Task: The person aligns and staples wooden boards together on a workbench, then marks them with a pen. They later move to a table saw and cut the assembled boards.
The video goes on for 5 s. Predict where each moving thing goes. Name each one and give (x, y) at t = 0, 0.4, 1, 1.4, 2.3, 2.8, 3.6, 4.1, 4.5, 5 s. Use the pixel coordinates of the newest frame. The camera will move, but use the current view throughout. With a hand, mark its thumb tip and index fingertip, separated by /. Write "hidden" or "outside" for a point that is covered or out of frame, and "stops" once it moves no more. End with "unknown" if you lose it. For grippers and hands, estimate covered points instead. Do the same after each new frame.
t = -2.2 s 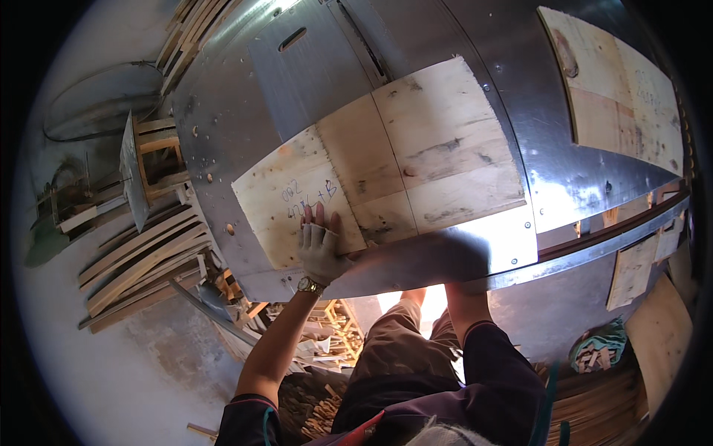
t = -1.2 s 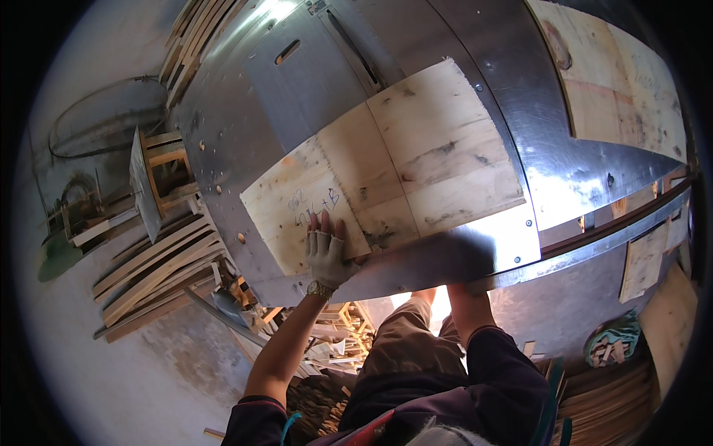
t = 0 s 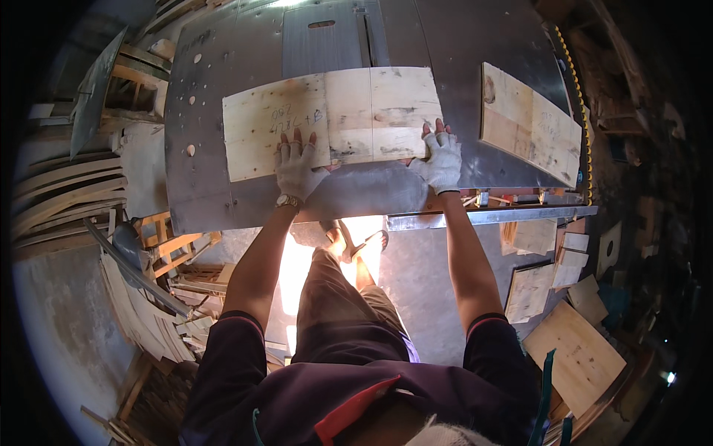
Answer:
joined plywood board with handwriting: (331, 118) (333, 112) (333, 110) (332, 109) (332, 105) (331, 103) (332, 98) (331, 96) (330, 92) (329, 87)
left hand: (331, 168)/(312, 135) (331, 158)/(313, 125) (334, 155)/(315, 123) (333, 154)/(315, 123) (336, 148)/(316, 118) (335, 146)/(317, 116) (335, 142)/(317, 112) (336, 140)/(316, 109) (335, 135)/(315, 104) (337, 129)/(316, 100)
right hand: (404, 163)/(426, 128) (405, 154)/(427, 120) (406, 150)/(429, 115) (406, 150)/(428, 114) (408, 144)/(428, 108) (407, 141)/(428, 106) (409, 136)/(428, 101) (408, 132)/(428, 96) (408, 128)/(428, 93) (407, 123)/(426, 87)

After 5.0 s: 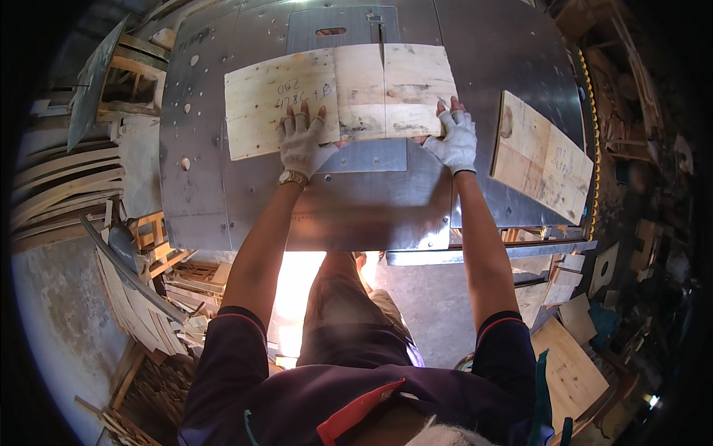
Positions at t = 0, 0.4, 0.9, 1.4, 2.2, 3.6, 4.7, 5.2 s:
joined plywood board with handwriting: (338, 96) (337, 93) (337, 87) (336, 82) (334, 76) (298, 55) (255, 80) (203, 179)
small plywood offcut: hidden hidden hidden hidden hidden (430, 32) (464, 55) (656, 136)
left hand: (342, 142)/(322, 109) (341, 138)/(321, 103) (338, 131)/(320, 96) (340, 123)/(321, 90) (339, 110)/(321, 77) (326, 79)/(309, 51) (225, 110)/(226, 106) (270, 172)/(269, 169)
right hand: (417, 140)/(441, 104) (418, 135)/(440, 99) (418, 127)/(439, 93) (418, 119)/(439, 85) (418, 107)/(437, 75) (430, 79)/(451, 55) (486, 81)/(481, 89) (562, 126)/(537, 119)

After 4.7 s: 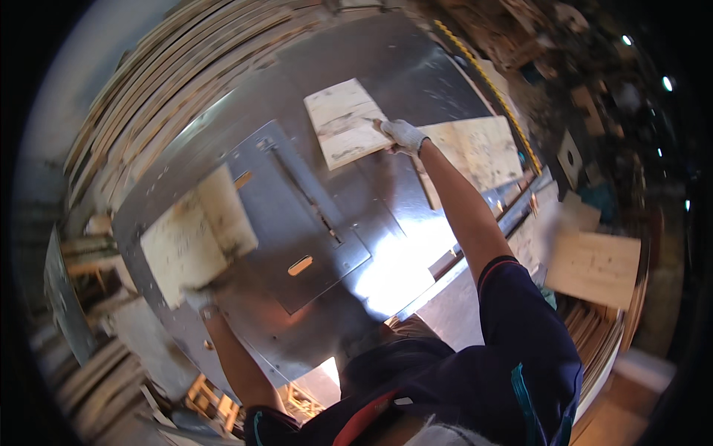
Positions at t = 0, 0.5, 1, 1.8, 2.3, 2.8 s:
joined plywood board with handwriting: (198, 234) (220, 340) (408, 237) (521, 214) stops
small plywood offcut: (348, 122) (547, 74) hidden hidden hidden hidden
joined plywood board with dark knot: (470, 156) (470, 156) (470, 156) (470, 156) (451, 147) (435, 209)
left hand: (195, 276)/(193, 271) (266, 305)/(262, 301) (395, 267)/(390, 251) (342, 317)/(343, 301) (333, 341)/(334, 328) (348, 276)/(346, 271)
right hand: (377, 122)/(377, 130) (461, 146)/(438, 152) (493, 308)/(487, 298) (506, 214)/(499, 210) (434, 156)/(421, 164) (407, 241)/(403, 248)

